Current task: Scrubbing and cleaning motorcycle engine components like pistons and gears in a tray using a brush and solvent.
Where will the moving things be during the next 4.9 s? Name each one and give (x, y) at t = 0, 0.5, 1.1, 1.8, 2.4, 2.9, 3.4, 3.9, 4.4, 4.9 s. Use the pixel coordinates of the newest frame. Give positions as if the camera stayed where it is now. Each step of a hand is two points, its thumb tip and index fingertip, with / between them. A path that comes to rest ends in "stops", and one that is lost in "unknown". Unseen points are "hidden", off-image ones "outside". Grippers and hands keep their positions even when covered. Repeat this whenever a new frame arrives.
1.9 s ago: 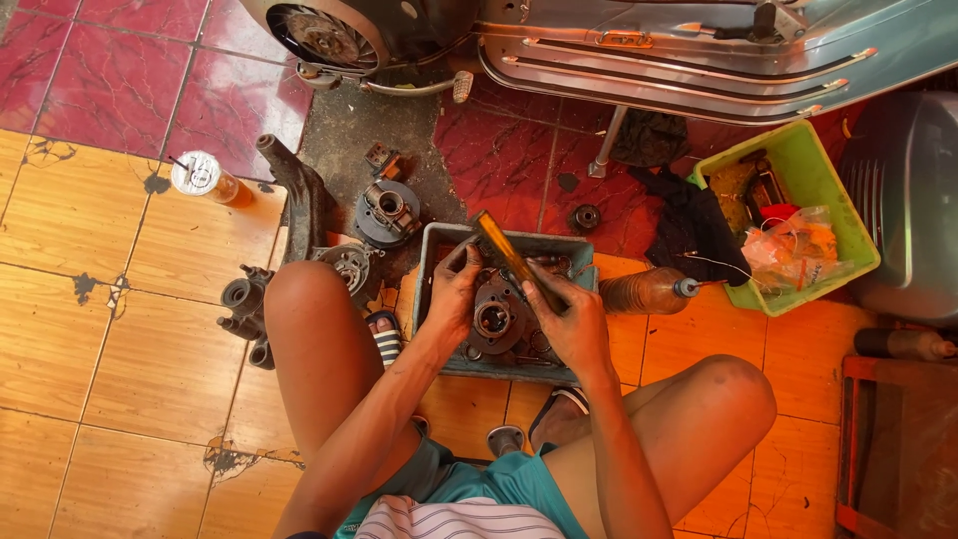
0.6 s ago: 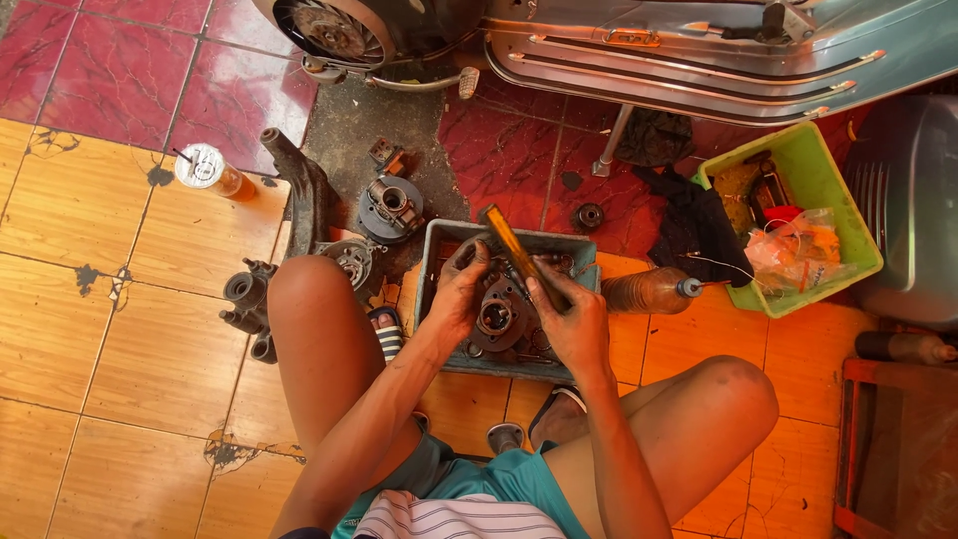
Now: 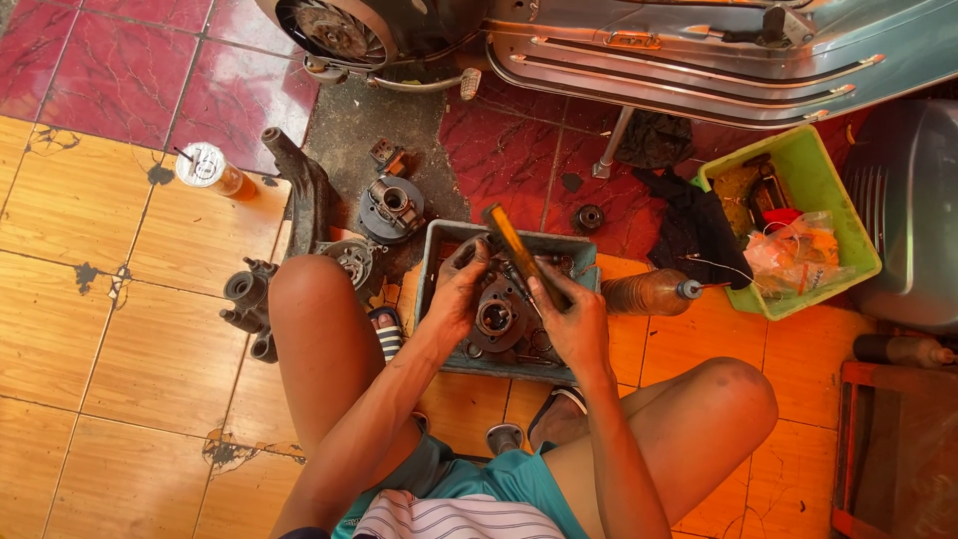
left hand: (485, 241)/(491, 240) (493, 246)/(497, 240) (493, 247)/(498, 244) (499, 252)/(499, 248) (481, 239)/(487, 231) (482, 240)/(492, 233) (490, 243)/(486, 233) (495, 247)/(493, 228) (494, 249)/(496, 235) (499, 257)/(493, 232)

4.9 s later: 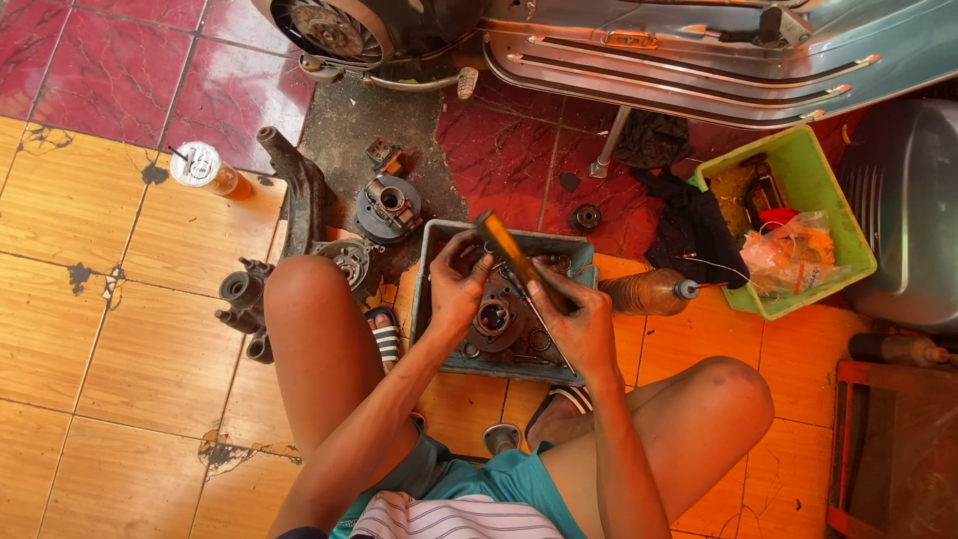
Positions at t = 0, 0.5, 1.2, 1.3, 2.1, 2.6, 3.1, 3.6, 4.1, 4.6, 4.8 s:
left hand: (496, 254)/(489, 230) (500, 257)/(486, 221) (501, 256)/(492, 229) (500, 255)/(491, 228) (489, 243)/(485, 231) (485, 235)/(481, 222) (484, 236)/(480, 230) (489, 239)/(484, 227) (480, 238)/(484, 232) (485, 242)/(490, 237) (487, 246)/(490, 239)

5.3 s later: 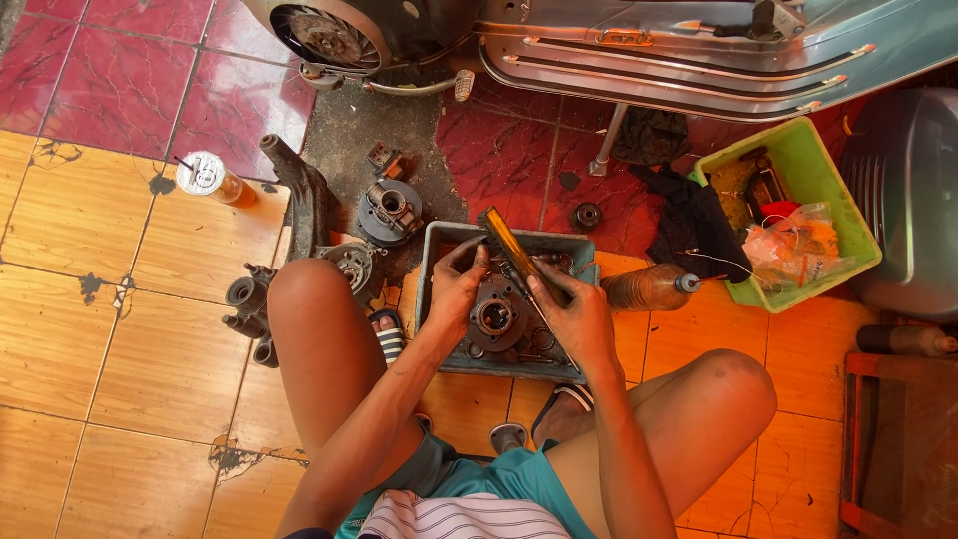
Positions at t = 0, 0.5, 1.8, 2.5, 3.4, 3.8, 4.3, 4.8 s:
yellow-handled wire brush: (524, 259) (524, 258) (520, 258) (522, 260) (521, 240) (514, 248) (555, 249) (536, 310)
left hand: (490, 243)/(491, 236) (485, 242)/(484, 232) (480, 236)/(494, 243) (484, 236)/(499, 239) (485, 262)/(478, 254) (469, 299)/(477, 295) (476, 311)/(484, 294) (492, 301)/(484, 282)
right hand: (529, 281)/(532, 267) (529, 281)/(532, 264) (527, 280)/(531, 261) (528, 275)/(528, 257) (521, 264)/(528, 255) (511, 272)/(520, 267) (547, 271)/(548, 270) (536, 311)/(538, 310)

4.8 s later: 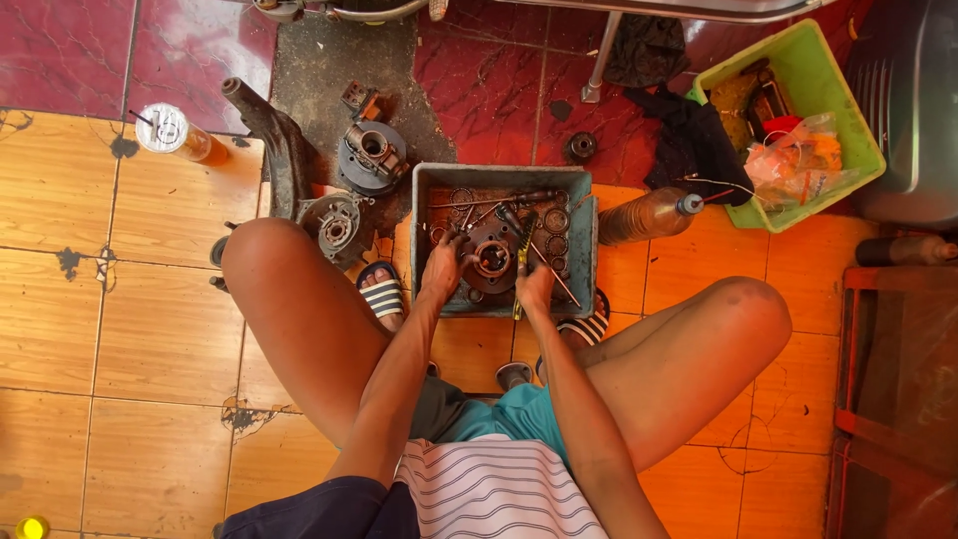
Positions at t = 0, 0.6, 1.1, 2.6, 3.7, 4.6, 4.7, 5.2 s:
plastic solvent bottle: (648, 217) (648, 217) (648, 217) (627, 211) (634, 222) (648, 226) (650, 223) (661, 220)
left hand: (479, 260)/(469, 241) (505, 244)/(500, 219) (502, 231)/(505, 226) (494, 227)/(492, 225) (484, 236)/(484, 230) (493, 226)/(493, 231) stops
right hand: (525, 267)/(527, 265) (506, 276)/(516, 262) (508, 282)/(513, 258) (643, 227)/(591, 227) (642, 214)/(627, 210) (632, 210)/(643, 226) (631, 209)/(645, 229) (630, 204)/(659, 230)

